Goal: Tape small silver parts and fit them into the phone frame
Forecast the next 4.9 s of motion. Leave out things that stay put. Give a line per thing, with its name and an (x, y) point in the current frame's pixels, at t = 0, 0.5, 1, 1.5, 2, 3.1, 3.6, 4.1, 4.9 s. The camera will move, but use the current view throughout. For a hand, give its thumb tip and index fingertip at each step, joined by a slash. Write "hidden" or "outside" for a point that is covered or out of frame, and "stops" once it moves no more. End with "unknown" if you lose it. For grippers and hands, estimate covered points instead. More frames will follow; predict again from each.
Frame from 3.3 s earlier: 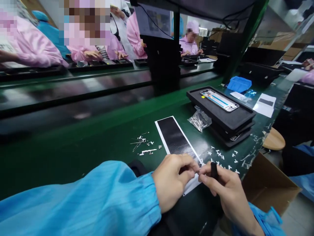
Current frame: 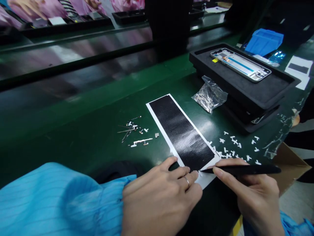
black tweezers: (240, 170) (256, 168) (247, 168) (244, 168) (244, 167) (244, 167) (245, 168) (240, 186) (232, 179)
left hand: (191, 184)/(197, 197) (190, 171)/(192, 188) (192, 172)/(194, 188) (191, 174)/(194, 189) (191, 173)/(193, 189) (190, 175)/(196, 190) (194, 178)/(194, 190) (189, 170)/(187, 183) (187, 171)/(184, 182)
right hand: (215, 170)/(215, 173) (233, 166)/(232, 164) (225, 169)/(223, 169) (220, 168)/(220, 167) (223, 170)/(222, 168) (221, 168)/(220, 167) (220, 167)/(220, 169) (215, 182)/(209, 177) (231, 209)/(207, 190)

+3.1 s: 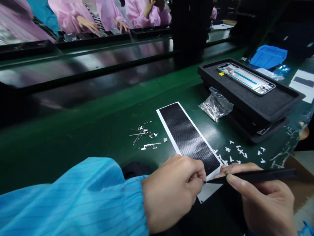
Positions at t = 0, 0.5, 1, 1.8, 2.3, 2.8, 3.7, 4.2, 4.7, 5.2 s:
black tweezers: (250, 176) (251, 178) (246, 195) (237, 189) (231, 181) (257, 190) hidden hidden hidden hidden
small thin silver part: (204, 182) (204, 182) (202, 183) hidden hidden hidden (199, 210) outside hidden hidden
left hand: (197, 181)/(202, 196) (200, 184)/(201, 196) (195, 176)/(194, 189) (194, 177)/(191, 187) (194, 176)/(192, 185) (201, 177)/(201, 188) unknown
right hand: (227, 175)/(227, 175) (226, 175)/(226, 176) (221, 189)/(216, 184) (237, 220)/(212, 198) (238, 203)/(214, 188) (246, 186)/(233, 171) (228, 228)/outside outside unknown

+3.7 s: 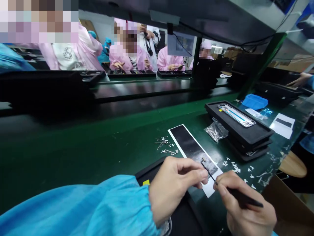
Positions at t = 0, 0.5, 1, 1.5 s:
black tweezers: (240, 196) (234, 201) (233, 207) (243, 210)
small thin silver part: (208, 170) (206, 192) (211, 208) (217, 230)
left hand: (214, 171)/(209, 176) (203, 189)/(206, 205) (201, 202)/(196, 225) (213, 221)/outside
right hand: (220, 184)/(220, 196) (210, 191)/(206, 201) (209, 205)/(209, 223) (217, 226)/outside

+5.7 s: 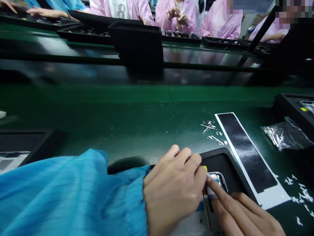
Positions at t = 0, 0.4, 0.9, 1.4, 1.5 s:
left hand: (198, 171)/(199, 180) (210, 187)/(205, 186) (210, 181)/(204, 183) (204, 194)/(206, 192) (206, 196)/(205, 194)

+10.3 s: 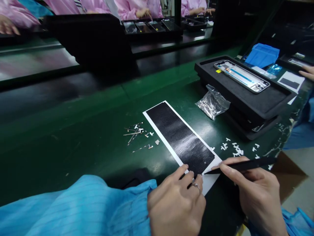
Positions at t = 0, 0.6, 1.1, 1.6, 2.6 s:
black tweezers: (240, 167) (254, 173) (253, 173) (252, 173) (253, 176)
small thin silver part: hidden (203, 174) (202, 176) (201, 176) (208, 164)
left hand: (197, 195)/(203, 201) (199, 184)/(208, 179) (198, 185)/(209, 179) (200, 183)/(209, 181) (210, 168)/(213, 175)

